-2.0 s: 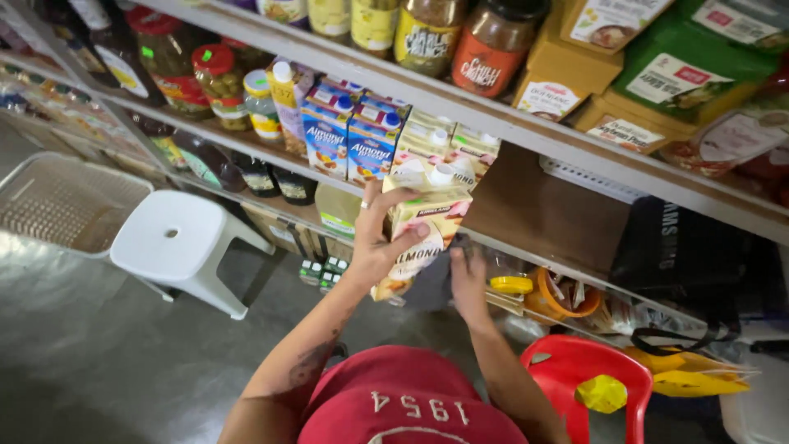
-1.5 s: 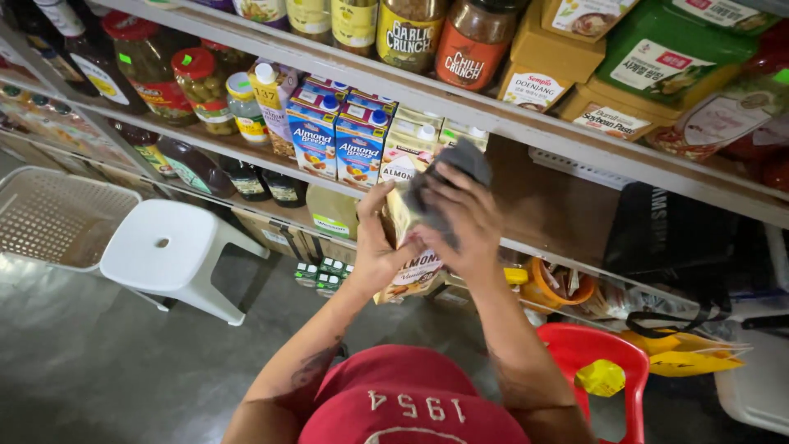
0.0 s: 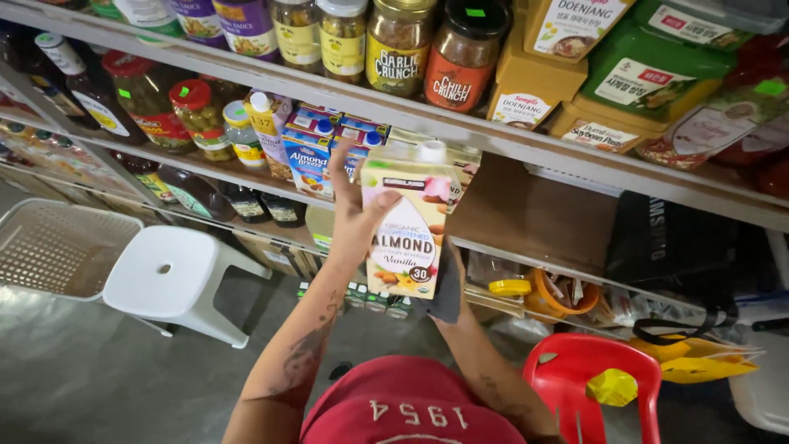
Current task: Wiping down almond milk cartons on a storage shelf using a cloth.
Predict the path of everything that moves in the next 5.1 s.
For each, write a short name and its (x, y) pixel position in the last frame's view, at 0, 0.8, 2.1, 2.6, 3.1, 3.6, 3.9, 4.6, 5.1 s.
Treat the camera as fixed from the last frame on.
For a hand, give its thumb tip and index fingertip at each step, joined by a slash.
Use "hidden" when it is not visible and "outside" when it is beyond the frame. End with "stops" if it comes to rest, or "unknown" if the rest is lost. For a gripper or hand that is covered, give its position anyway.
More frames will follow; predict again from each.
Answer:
cream Kirkland vanilla almond milk carton: (408, 226) (374, 199) (391, 226) (386, 220) (396, 236) (393, 243) (388, 244) (422, 260) (464, 257)
dark gray cloth: (446, 286) (432, 265) (417, 242) (401, 239) (424, 278) (414, 297) (423, 290) (439, 298) (513, 316)
left hand: (395, 192)/(351, 147) (385, 223)/(326, 163) (360, 198)/(403, 211) (367, 200)/(408, 212) (375, 222)/(398, 217) (401, 252)/(368, 204) (376, 252)/(364, 212) (417, 260)/(414, 210) (452, 258)/(443, 230)
right hand: (446, 235)/(424, 225) (424, 203)/(407, 207) (402, 251)/(434, 207) (378, 258)/(403, 208) (429, 225)/(442, 212) (432, 236)/(405, 224) (433, 222)/(414, 233) (459, 234)/(457, 224) (494, 248)/(502, 239)

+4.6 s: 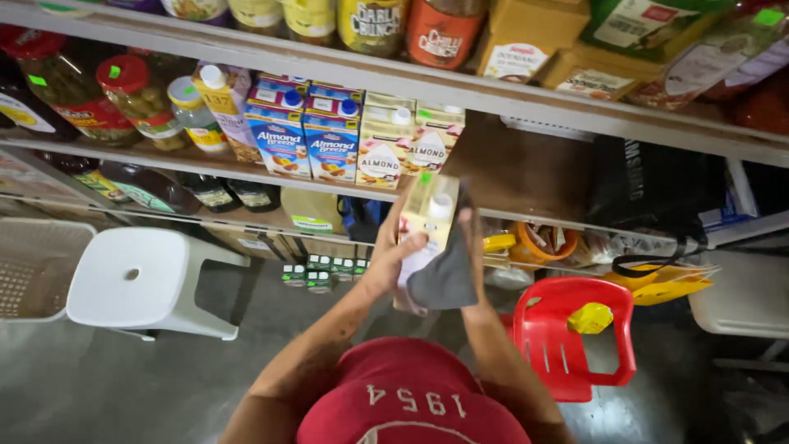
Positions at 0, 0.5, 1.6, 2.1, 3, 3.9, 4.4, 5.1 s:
cream Kirkland vanilla almond milk carton: (427, 234) (466, 224) (448, 251) (390, 226) (416, 203) (451, 217) (386, 207) (409, 225)
dark gray cloth: (446, 269) (521, 276) (474, 239) (417, 304) (431, 246) (484, 243) (436, 245) (450, 189)
left hand: (427, 236)/(412, 183) (452, 227)/(440, 199) (433, 214)/(422, 203) (338, 196)/(364, 190) (413, 197)/(410, 186) (481, 209)/(437, 179) (385, 207)/(363, 148) (416, 245)/(387, 171)
right hand: (461, 202)/(454, 191) (497, 212)/(501, 200) (493, 231)/(478, 194) (405, 200)/(370, 208) (404, 278)/(429, 227) (466, 239)/(472, 247) (433, 214)/(412, 218) (448, 179)/(444, 165)

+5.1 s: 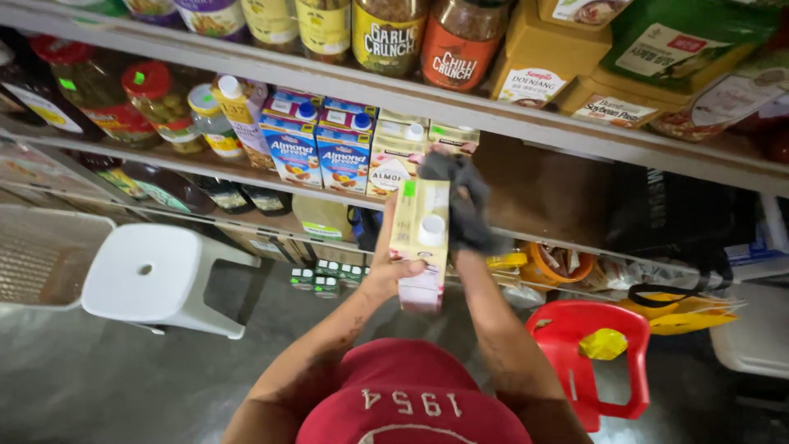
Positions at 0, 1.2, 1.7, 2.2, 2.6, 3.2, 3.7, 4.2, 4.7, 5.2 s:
cream Kirkland vanilla almond milk carton: (422, 241) (424, 227) (415, 216) (390, 218) (387, 232) (476, 237) (479, 243) (458, 237) (386, 218) (358, 207)
dark gray cloth: (465, 207) (477, 264) (465, 246) (397, 254) (439, 254) (544, 229) (511, 248) (482, 282) (425, 246) (402, 260)
left hand: (427, 263)/(403, 187) (416, 208)/(406, 184) (431, 221)/(399, 183) (390, 218)/(385, 198) (379, 224)/(371, 182) (497, 263)/(469, 212) (506, 253)/(469, 204) (471, 259)/(449, 203) (398, 241)/(359, 180) (351, 238)/(343, 207)
right hand: (463, 198)/(461, 182) (473, 227)/(473, 214) (482, 212)/(477, 207) (383, 266)/(394, 228) (421, 271)/(417, 253) (545, 233)/(540, 198) (512, 225)/(505, 220) (488, 212)/(452, 228) (428, 235)/(430, 201) (409, 227)/(391, 222)

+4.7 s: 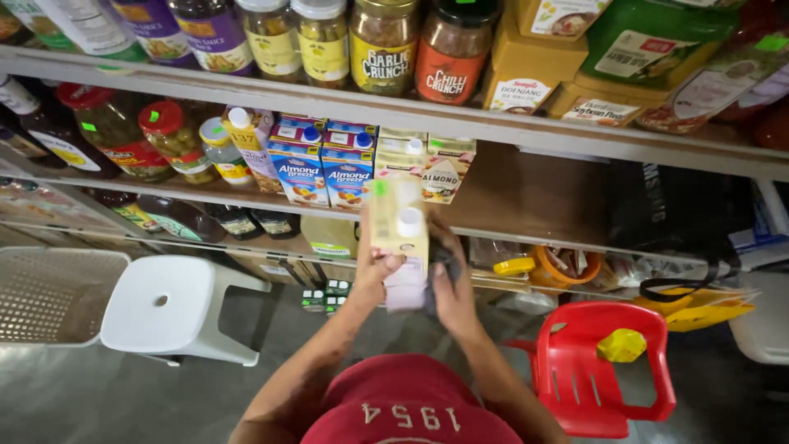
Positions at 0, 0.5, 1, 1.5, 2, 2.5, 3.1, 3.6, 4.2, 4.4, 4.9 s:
cream Kirkland vanilla almond milk carton: (399, 241) (371, 231) (462, 251) (463, 243) (447, 241) (441, 236) (462, 253) (489, 251) (446, 244) (446, 255) (424, 260)
dark gray cloth: (440, 265) (417, 280) (490, 308) (495, 274) (466, 280) (478, 273) (496, 266) (516, 297) (487, 263) (478, 247) (454, 310)
left hand: (413, 262)/(371, 205) (367, 261)/(356, 232) (440, 283)/(429, 198) (413, 209)/(464, 220) (409, 212)/(459, 220) (409, 197)/(444, 209) (471, 241)/(442, 209) (487, 259)/(474, 215) (465, 251)/(436, 225) (458, 262)/(438, 239) (414, 256)/(406, 221)
right hand: (442, 254)/(442, 220) (422, 247)/(404, 243) (477, 280)/(468, 271) (483, 310)/(476, 263) (443, 313)/(441, 279) (481, 246)/(476, 245) (513, 245)/(501, 243) (517, 240)/(486, 235) (487, 247)/(488, 237) (484, 236)/(485, 192) (461, 254)/(421, 254)

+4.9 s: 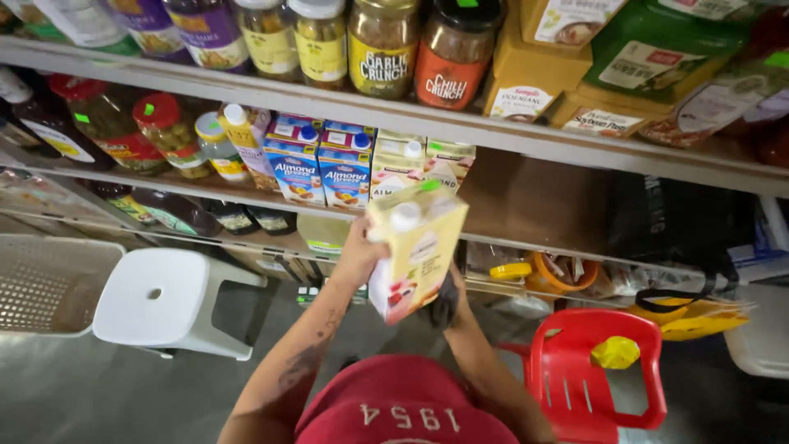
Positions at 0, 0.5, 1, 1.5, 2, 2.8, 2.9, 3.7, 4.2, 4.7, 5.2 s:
cream Kirkland vanilla almond milk carton: (414, 249) (444, 250) (457, 237) (460, 250) (401, 214) (387, 246) (382, 238) (450, 257) (486, 224) (472, 255) (384, 216)
dark gray cloth: (443, 300) (497, 229) (484, 280) (502, 217) (459, 254) (432, 191) (423, 211) (502, 198) (501, 276) (483, 192) (420, 275)
left hand: (404, 245)/(397, 209) (420, 207)/(435, 220) (425, 181)/(453, 181) (464, 232)/(436, 205) (377, 203)/(361, 176) (377, 218)/(372, 196) (371, 213)/(368, 194) (429, 217)/(428, 196) (502, 232)/(454, 183) (483, 269)/(454, 203) (404, 247)/(349, 173)
right hand: (452, 244)/(412, 243) (499, 217)/(493, 187) (484, 254)/(456, 249) (514, 200)/(508, 200) (476, 223)/(453, 208) (422, 193)/(450, 172) (405, 221)/(434, 200) (509, 197)/(543, 181) (516, 224)/(495, 231) (499, 187)/(483, 166) (426, 234)/(404, 231)

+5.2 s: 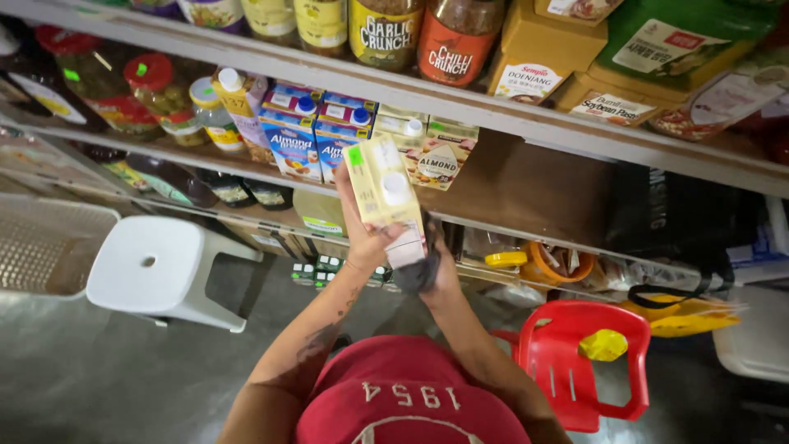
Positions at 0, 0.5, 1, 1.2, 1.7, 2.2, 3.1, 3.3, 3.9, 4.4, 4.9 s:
cream Kirkland vanilla almond milk carton: (386, 200) (444, 217) (479, 234) (464, 223) (468, 207) (441, 219) (442, 209) (447, 203) (459, 206) (513, 213) (445, 172)
dark gray cloth: (419, 261) (485, 182) (491, 176) (486, 181) (501, 226) (459, 187) (480, 200) (531, 194) (469, 241) (487, 252) (462, 197)
left hand: (405, 231)/(353, 154) (453, 239)/(421, 171) (486, 270)/(465, 202) (480, 236)/(442, 181) (493, 212)/(435, 156) (430, 190)/(429, 191) (452, 230)/(426, 194) (445, 228)/(418, 191) (457, 224)/(434, 182) (500, 234)/(488, 179) (422, 196)/(411, 190)
right hand: (427, 221)/(405, 217) (493, 174)/(503, 159) (478, 169)/(488, 161) (495, 181)/(509, 168) (465, 255)/(500, 205) (464, 213)/(480, 169) (479, 214)/(474, 192) (532, 191)/(538, 171) (464, 194)/(448, 187) (471, 231)/(488, 217) (436, 196)/(458, 179)

